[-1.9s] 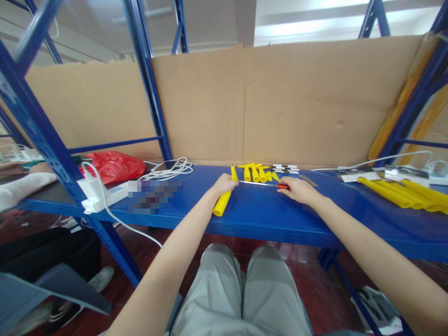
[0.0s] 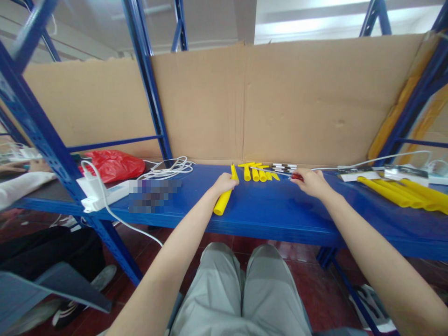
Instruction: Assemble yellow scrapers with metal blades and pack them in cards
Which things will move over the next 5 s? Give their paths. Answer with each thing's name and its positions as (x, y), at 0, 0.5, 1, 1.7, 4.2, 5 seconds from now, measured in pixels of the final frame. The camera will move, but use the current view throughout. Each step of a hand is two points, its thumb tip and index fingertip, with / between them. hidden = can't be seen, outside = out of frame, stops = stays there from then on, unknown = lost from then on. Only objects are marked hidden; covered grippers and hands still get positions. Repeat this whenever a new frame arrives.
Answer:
yellow scraper: (225, 195) (225, 195) (226, 195) (226, 195) (226, 190) (239, 178)
red-handled screwdriver: (292, 175) (309, 181) (304, 185) stops
left hand: (236, 184)/(235, 186) (235, 184)/(235, 187) (236, 184)/(235, 186) (236, 184)/(235, 187) (236, 178)/(238, 172) (249, 177)/(259, 172)
right hand: (292, 178)/(291, 176) (311, 183)/(309, 183) (306, 187)/(303, 187) (306, 179)/(300, 177) unknown

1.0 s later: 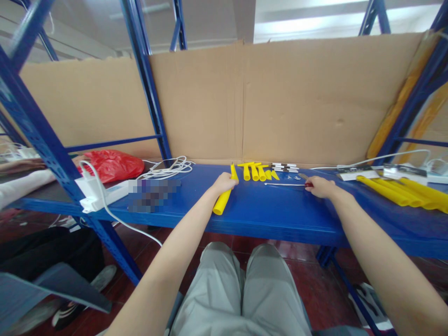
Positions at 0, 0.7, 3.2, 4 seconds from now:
yellow scraper: (225, 195) (225, 195) (225, 189) (239, 177)
left hand: (235, 184)/(235, 186) (236, 184)/(235, 186) (235, 178)/(237, 172) (249, 177)/(259, 172)
right hand: (305, 186)/(303, 186) (305, 178)/(299, 176) unknown

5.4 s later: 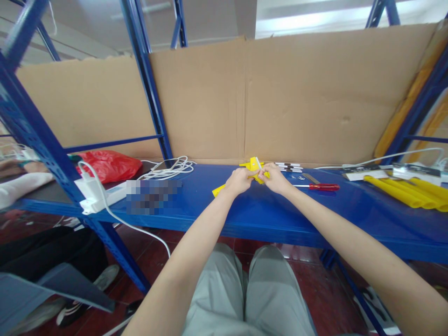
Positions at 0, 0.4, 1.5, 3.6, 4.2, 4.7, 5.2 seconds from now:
yellow scraper: (239, 177) (239, 178) (240, 177) (245, 183) stops
left hand: (251, 178)/(259, 171) (251, 178)/(259, 170) (251, 177)/(259, 167) (253, 174)/(251, 157) (256, 179)/(255, 163) (259, 179)/(258, 163) (261, 177)/(258, 162)
right hand: (258, 174)/(260, 178) (259, 174)/(260, 177) (259, 172)/(261, 175) (304, 176)/(303, 179) stops

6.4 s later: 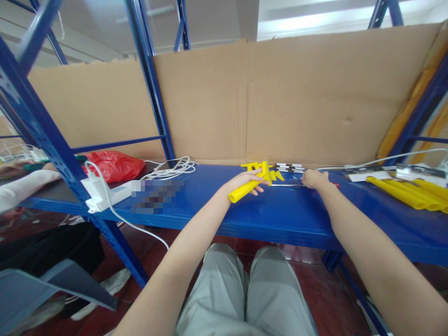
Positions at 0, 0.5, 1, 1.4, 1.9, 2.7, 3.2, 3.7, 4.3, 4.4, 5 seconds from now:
left hand: (263, 179)/(264, 169) (263, 180)/(264, 173) (262, 179)/(263, 174) (263, 179)/(265, 174) (262, 181)/(263, 172) (265, 183)/(267, 173) (264, 183)/(267, 174) (263, 182)/(268, 174) (264, 182)/(270, 175) (264, 182)/(270, 175) (260, 172)/(261, 159)
right hand: (304, 181)/(301, 183) (302, 182)/(299, 183) (297, 184)/(297, 184) (299, 182)/(296, 183) (297, 183)/(295, 184) (269, 173)/(272, 169) (267, 174)/(270, 170) (266, 172)/(269, 169) (267, 172)/(270, 168) (266, 173)/(267, 171) (262, 177)/(265, 176)

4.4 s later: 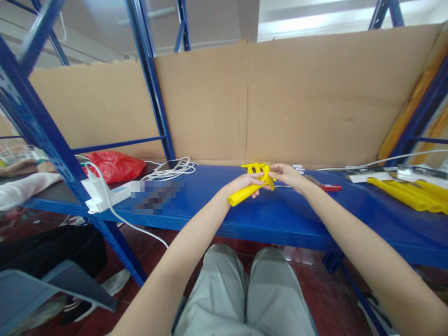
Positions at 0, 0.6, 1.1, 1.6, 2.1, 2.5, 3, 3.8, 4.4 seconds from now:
yellow scraper: (251, 189) (250, 183) (242, 180) (241, 181) (243, 182) (243, 182) (246, 184) stops
red-handled screwdriver: (309, 188) (309, 188) (312, 187) (301, 187) (298, 180) (299, 169) (297, 168) (297, 168) (295, 172)
left hand: (265, 183)/(270, 176) (261, 173)/(261, 160) (248, 169)/(242, 159) (248, 170)/(244, 159) (250, 169)/(244, 159) (250, 172)/(245, 161) (255, 175)/(251, 162) stops
right hand: (267, 174)/(268, 171) (263, 177)/(265, 177) (322, 192)/(321, 191) (308, 190)/(305, 189) (304, 182)/(303, 181) (304, 172)/(302, 170) (303, 172)/(301, 169) (302, 172)/(301, 170) (300, 176)/(300, 174)

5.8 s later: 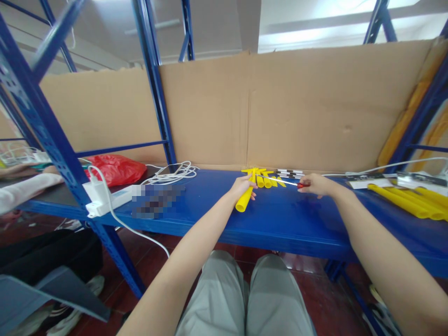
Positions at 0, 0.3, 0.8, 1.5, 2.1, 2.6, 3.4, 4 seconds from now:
red-handled screwdriver: (298, 185) (299, 176) (296, 177) (294, 178) (292, 179) (286, 181) stops
left hand: (256, 186)/(253, 174) (255, 186)/(253, 173) (253, 184)/(250, 174) (251, 183)/(250, 173) (250, 184)/(246, 172) (247, 182)/(242, 171) stops
right hand: (297, 191)/(299, 191) (302, 177)/(300, 177) (297, 178)/(296, 176) (297, 180)/(300, 178) (294, 180)/(296, 177) (286, 183)/(287, 181) stops

